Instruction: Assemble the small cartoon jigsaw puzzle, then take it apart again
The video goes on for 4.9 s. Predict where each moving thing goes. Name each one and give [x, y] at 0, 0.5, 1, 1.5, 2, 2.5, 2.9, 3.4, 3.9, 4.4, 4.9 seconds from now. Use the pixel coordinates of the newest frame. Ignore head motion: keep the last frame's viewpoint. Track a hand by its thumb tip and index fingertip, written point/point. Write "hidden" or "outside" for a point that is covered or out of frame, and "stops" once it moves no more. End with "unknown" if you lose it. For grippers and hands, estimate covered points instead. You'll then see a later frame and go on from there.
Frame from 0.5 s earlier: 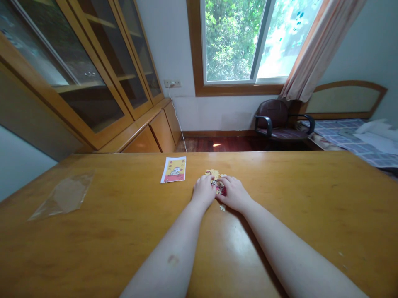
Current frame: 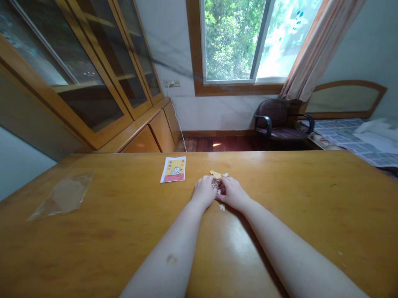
left hand: [214, 187]/[216, 181] [213, 188]/[216, 184] [216, 187]/[217, 189] [218, 181]/[217, 187] [215, 177]/[217, 178] [219, 180]/[220, 178] [218, 177]/[218, 176] [220, 179]/[221, 179] [219, 178]/[221, 180] [220, 179]/[220, 182] [215, 182]/[214, 182]
right hand: [215, 196]/[217, 183] [215, 196]/[218, 187] [218, 193]/[219, 189] [218, 186]/[220, 188] [221, 180]/[220, 180] [222, 178]/[222, 178] [224, 176]/[225, 178] [224, 177]/[223, 180] [225, 176]/[226, 181] [224, 178]/[221, 178] [220, 186]/[218, 177]

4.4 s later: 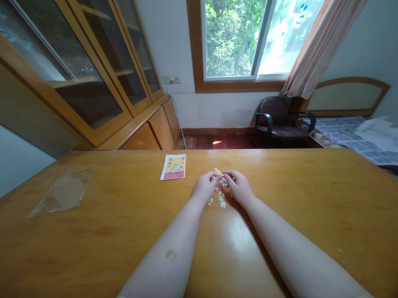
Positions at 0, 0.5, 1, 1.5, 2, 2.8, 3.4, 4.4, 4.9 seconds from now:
left hand: [221, 177]/[221, 180] [215, 179]/[215, 180] [217, 185]/[218, 174] [215, 185]/[214, 176] [214, 185]/[213, 176] [215, 181]/[220, 175] [210, 179]/[219, 170] [220, 179]/[221, 174] [213, 178]/[215, 177]
right hand: [225, 176]/[222, 175] [220, 183]/[218, 175] [220, 185]/[220, 182] [221, 186]/[219, 181] [222, 184]/[220, 179] [223, 181]/[221, 181] [220, 184]/[219, 181] [223, 175]/[224, 176] [229, 174]/[228, 175]

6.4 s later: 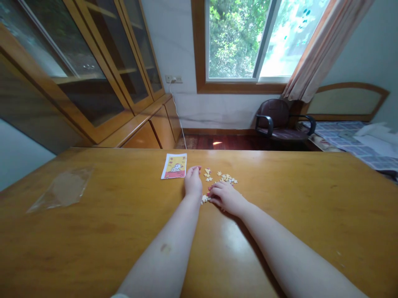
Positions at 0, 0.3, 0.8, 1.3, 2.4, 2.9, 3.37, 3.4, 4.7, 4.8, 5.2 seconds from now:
cartoon jigsaw puzzle pieces: [215, 187] [217, 192] [216, 188] [214, 198] [224, 195] [224, 197] [223, 197] [223, 197] [228, 190] stops
left hand: [197, 169]/[200, 168] [207, 171]/[208, 168] [214, 180]/[216, 179] unknown
right hand: [210, 200]/[209, 198] [219, 185]/[218, 182] [213, 197]/[215, 176] [210, 201]/[209, 181] [228, 172]/[228, 179] [235, 169]/[229, 169] [227, 174]/[224, 174] [226, 174]/[223, 174] [230, 171]/[225, 173] [229, 172]/[224, 173] [241, 169]/[235, 171]

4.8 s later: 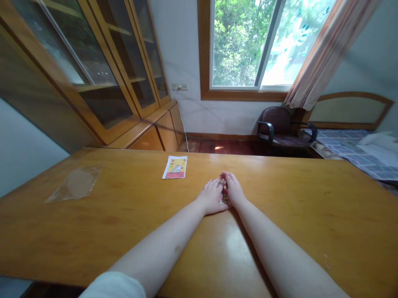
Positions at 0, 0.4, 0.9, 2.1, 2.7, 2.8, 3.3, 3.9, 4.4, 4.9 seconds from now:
cartoon jigsaw puzzle pieces: [224, 192] [223, 192] [222, 189] [221, 187] [217, 188] stops
left hand: [231, 208]/[227, 182] [226, 196]/[223, 181] [227, 200]/[223, 179] [224, 189]/[223, 180] [212, 181]/[214, 180] [206, 177]/[208, 177] [201, 195]/[199, 179] [206, 198]/[199, 180] unknown
right hand: [227, 174]/[222, 175] [238, 172]/[233, 174] [225, 174]/[219, 173] [227, 173]/[223, 172] [231, 172]/[230, 171] [235, 170]/[236, 170] [228, 194]/[233, 179] unknown

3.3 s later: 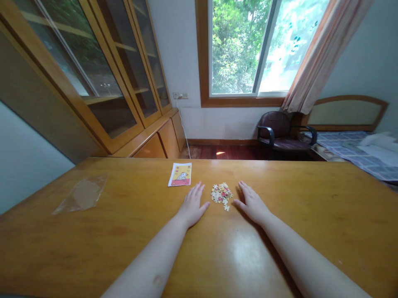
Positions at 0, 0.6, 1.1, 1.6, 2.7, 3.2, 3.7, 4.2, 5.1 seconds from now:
yellow jigsaw piece: hidden hidden hidden hidden hidden [213, 183] [217, 180] [226, 175] [225, 178]

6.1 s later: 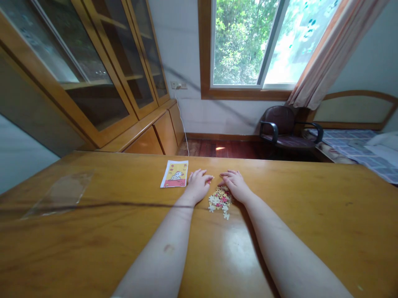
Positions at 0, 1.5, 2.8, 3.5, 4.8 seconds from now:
right hand: [223, 177]/[218, 185] [227, 181]/[227, 183] [231, 179]/[231, 178] [228, 180]/[228, 182] [227, 182]/[225, 183]

